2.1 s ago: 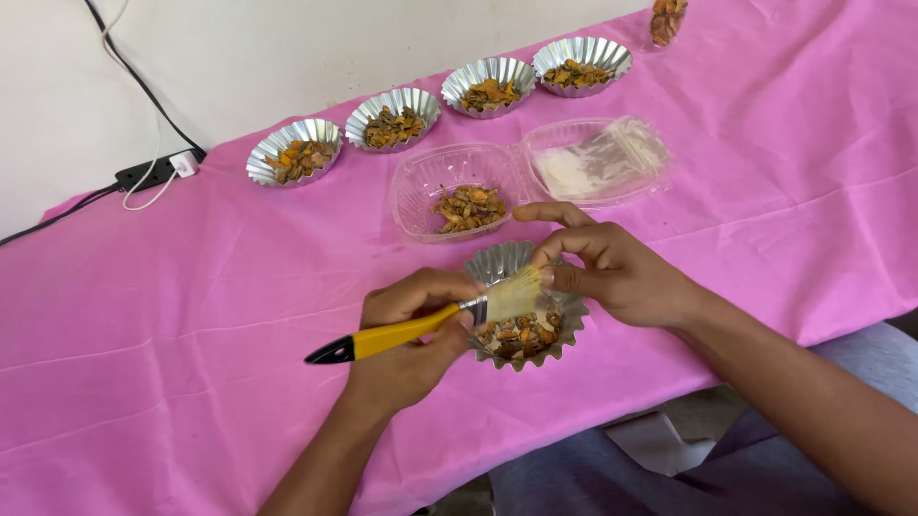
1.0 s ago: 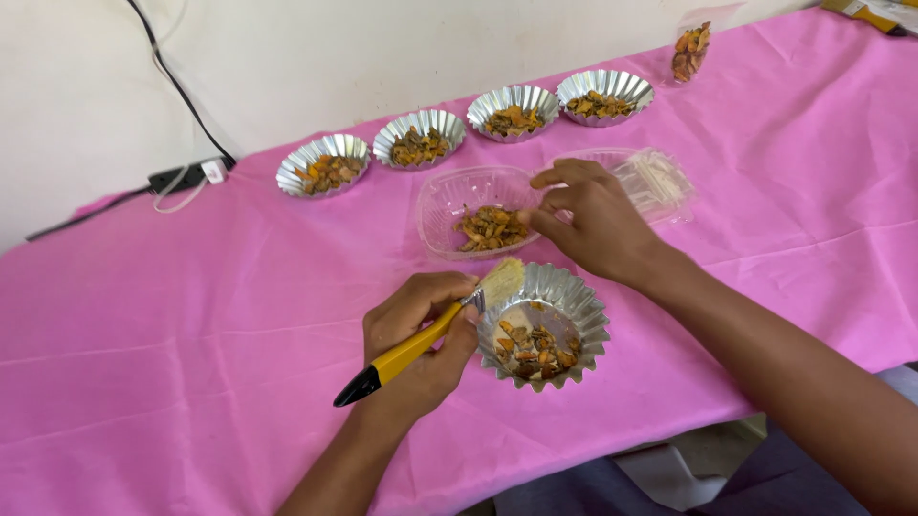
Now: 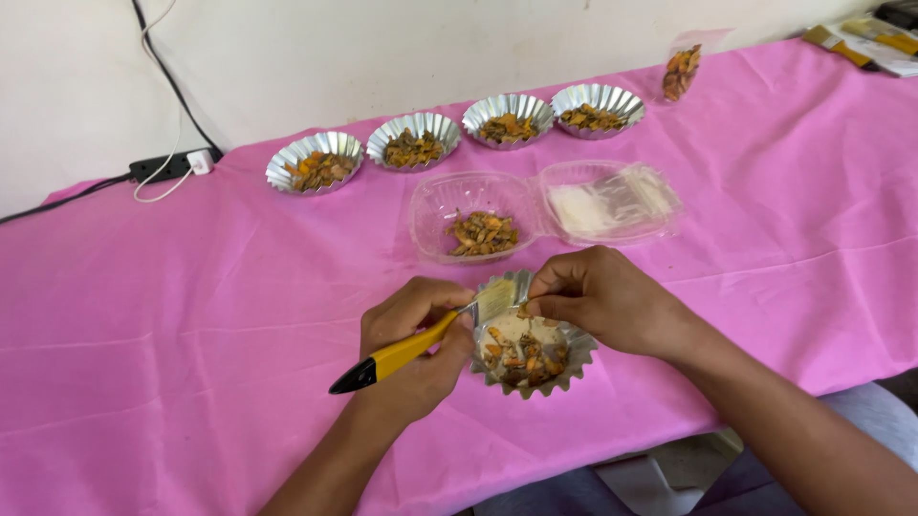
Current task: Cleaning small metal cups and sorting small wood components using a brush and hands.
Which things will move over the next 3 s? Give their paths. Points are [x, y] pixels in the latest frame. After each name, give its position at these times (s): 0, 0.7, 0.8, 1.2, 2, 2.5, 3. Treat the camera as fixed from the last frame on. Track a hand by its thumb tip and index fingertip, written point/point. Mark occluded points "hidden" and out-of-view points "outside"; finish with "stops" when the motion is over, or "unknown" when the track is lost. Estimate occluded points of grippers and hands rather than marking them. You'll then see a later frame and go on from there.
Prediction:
yellow-handled paintbrush: [427, 337] [461, 354] [447, 352] [460, 348] [441, 337] [436, 343] [432, 345]
small orange-brown wood chip: [524, 310] [536, 299] [535, 303] [541, 304] [550, 305] [544, 312] [537, 253]
left hand: [463, 315]/[465, 303] [480, 341]/[495, 335] [481, 327]/[488, 320] [497, 328]/[505, 308] [485, 324]/[488, 311] [479, 328]/[484, 324] [475, 324]/[481, 310]
right hand: [532, 308]/[531, 309] [545, 297]/[538, 284] [546, 297]/[540, 285] [545, 302]/[537, 282] [563, 307]/[556, 291] [558, 316]/[556, 298] [534, 259]/[540, 250]

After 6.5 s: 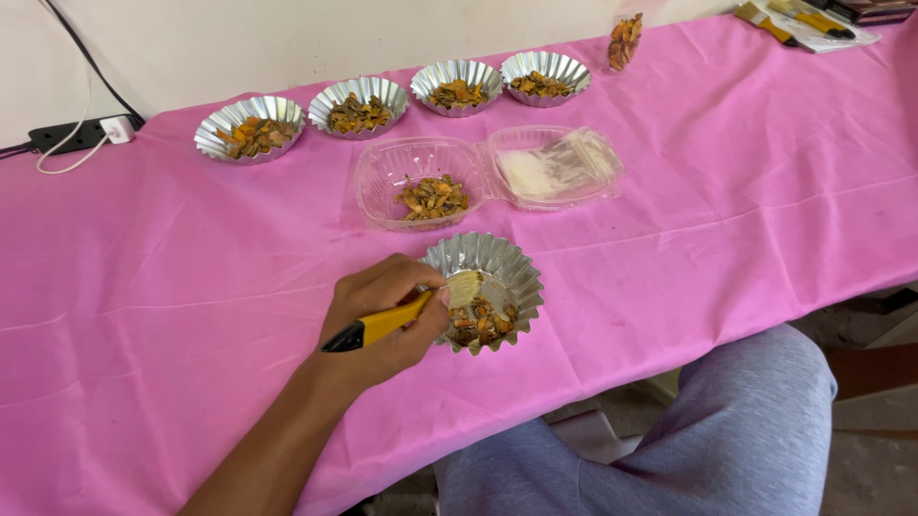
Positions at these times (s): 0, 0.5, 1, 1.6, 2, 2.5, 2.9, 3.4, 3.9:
yellow-handled paintbrush: [403, 314] [405, 311] [404, 314] [387, 319] [376, 321] [414, 325] [413, 326] [423, 328] [391, 318]
small orange wood chip: hidden hidden hidden hidden [462, 259] [483, 249] [492, 263] [494, 256] [489, 266]
left hand: [440, 287]/[443, 293] [439, 287]/[442, 290] [435, 287]/[434, 288] [406, 296]/[407, 298] [402, 299]/[399, 306] [439, 299]/[442, 299] [443, 300]/[454, 297] [449, 301]/[452, 294] [439, 285]/[439, 270]
right hand: [846, 277]/[843, 265] [788, 139]/[778, 120] [620, 162]/[608, 139] [474, 301]/[485, 308] [474, 264]/[471, 276] [490, 251]/[494, 271] [498, 263]/[497, 275] [500, 258]/[502, 273] [495, 266]/[489, 269]

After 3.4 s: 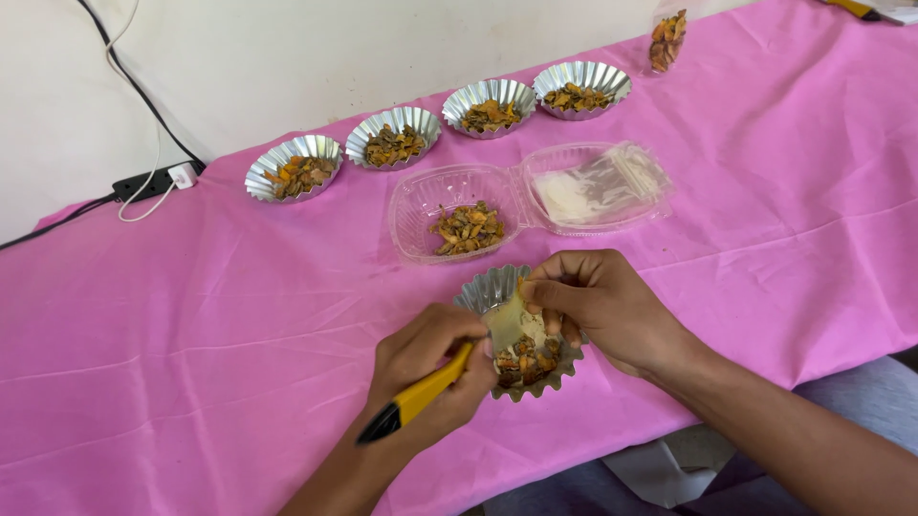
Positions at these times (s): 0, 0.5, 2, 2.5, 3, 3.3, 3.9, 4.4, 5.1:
yellow-handled paintbrush: [446, 373] [412, 365] [427, 367] [429, 352] [431, 367] [446, 378] [451, 364] stops
small orange wood chip: [522, 288] [517, 300] [528, 291] [539, 293] [466, 214] hidden hidden hidden hidden
left hand: [472, 342]/[475, 337] [460, 329]/[459, 314] [475, 339]/[476, 322] [480, 339]/[480, 310] [460, 338]/[466, 328] [476, 349]/[475, 339] [481, 332]/[477, 317] [478, 334]/[473, 326] [476, 334]/[472, 324]
right hand: [529, 289]/[531, 306] [522, 300]/[516, 303] [536, 291]/[524, 298] [540, 293]/[524, 304] [464, 209]/[489, 221] [531, 261]/[553, 256] [552, 330]/[552, 313] [565, 348]/[562, 347] [535, 327]/[537, 333]

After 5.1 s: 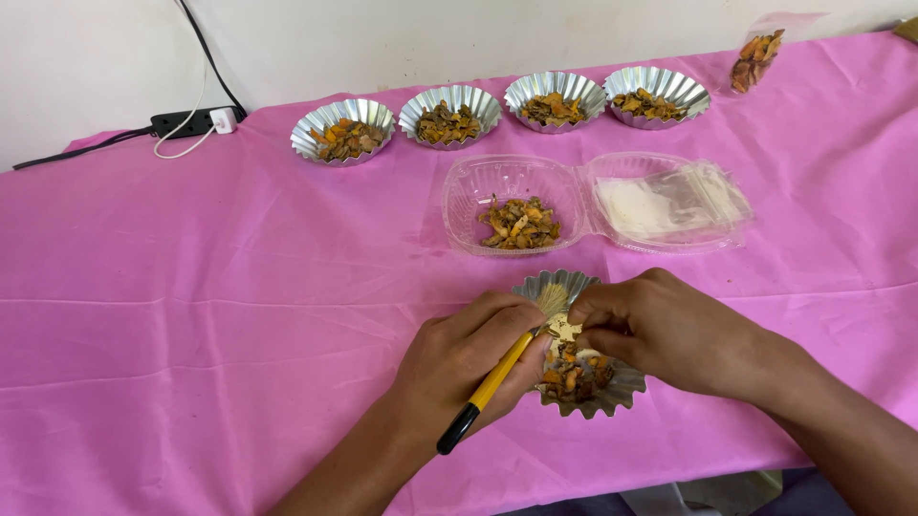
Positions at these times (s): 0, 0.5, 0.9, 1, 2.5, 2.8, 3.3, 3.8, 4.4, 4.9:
yellow-handled paintbrush: [505, 364] [495, 368] [482, 380] [480, 378] [484, 387] [471, 377] [468, 371] [476, 368] stops
elongated orange wood chip: hidden [582, 289] [562, 293] [567, 295] [579, 301] [580, 301] [588, 304] [593, 302] [608, 301] [600, 303]
left hand: [540, 333]/[539, 322] [537, 331]/[536, 318] [496, 338]/[508, 351] [516, 330]/[520, 331] [525, 339]/[528, 335] [528, 337]/[527, 322] [529, 334]/[528, 325] [534, 342]/[534, 328] [547, 345]/[548, 330] [541, 339]/[540, 326]
right hand: [586, 335]/[586, 341] [579, 292]/[567, 283] [568, 305]/[559, 278] [568, 305]/[560, 276] [587, 306]/[584, 283] [589, 309]/[579, 286] [596, 310]/[588, 293] [601, 314]/[587, 299] [604, 314]/[589, 300] [608, 313]/[598, 299]

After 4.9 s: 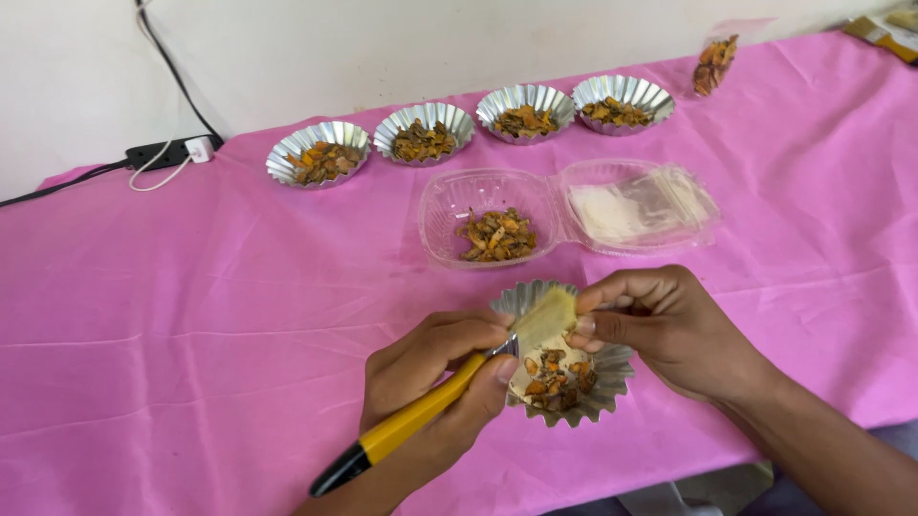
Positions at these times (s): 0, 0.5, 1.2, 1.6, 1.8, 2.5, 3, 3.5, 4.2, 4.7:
yellow-handled paintbrush: [450, 388] [474, 393] [475, 396] [469, 395] [465, 394] [488, 387] [477, 387] [466, 387] [448, 396] [463, 399]
elongated orange wood chip: [574, 312] [523, 234] hidden hidden hidden hidden hidden hidden hidden hidden
tiny brown wood chip: hidden hidden hidden [529, 316] [544, 305] [555, 317] [552, 321] hidden hidden hidden
left hand: [511, 356]/[509, 343] [503, 356]/[508, 351] [492, 352]/[496, 351] [482, 363]/[489, 354] [494, 367]/[493, 362] [507, 363]/[509, 356] [493, 362]/[499, 363] [486, 356]/[490, 351] [478, 350]/[482, 347] [493, 367]/[492, 369]
right hand: [582, 322]/[572, 308] [531, 233]/[530, 241] [546, 339]/[565, 339] [536, 314]/[549, 333] [547, 312]/[545, 332] [553, 326]/[549, 331] [553, 323]/[554, 333] [558, 328]/[565, 335] [552, 312]/[556, 334] [551, 297]/[551, 319]

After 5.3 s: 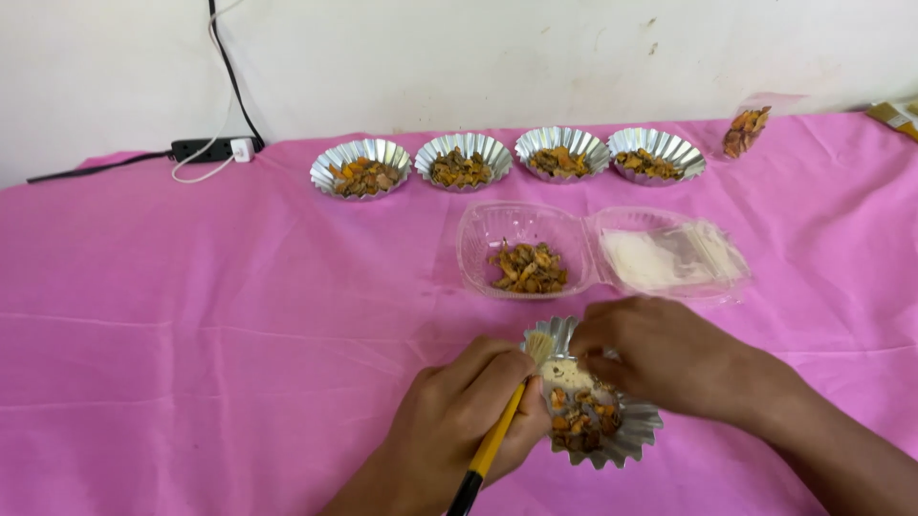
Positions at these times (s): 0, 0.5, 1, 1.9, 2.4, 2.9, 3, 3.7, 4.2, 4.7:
yellow-handled paintbrush: [502, 424] [503, 424] [514, 426] [534, 438] [477, 399] [493, 402] [503, 412] [508, 422] [506, 424] [526, 446]
small orange wood chip: hidden hidden [566, 348] [590, 359] [608, 374] hidden hidden hidden hidden hidden
left hand: [519, 377]/[525, 376] [522, 379]/[522, 390] [529, 385]/[529, 401] [554, 396]/[558, 408] [547, 377]/[547, 364] [533, 382]/[537, 388] [529, 384]/[538, 383] [530, 374]/[531, 383] [528, 379]/[531, 383] [557, 411]/[560, 406]
right hand: [580, 358]/[591, 369] [568, 385]/[582, 394] [582, 351]/[579, 364] [593, 362]/[599, 390] [635, 387]/[613, 378] [634, 337]/[602, 340] [598, 283]/[587, 286] [574, 402]/[579, 403] [555, 406]/[579, 413] [589, 369]/[586, 365]

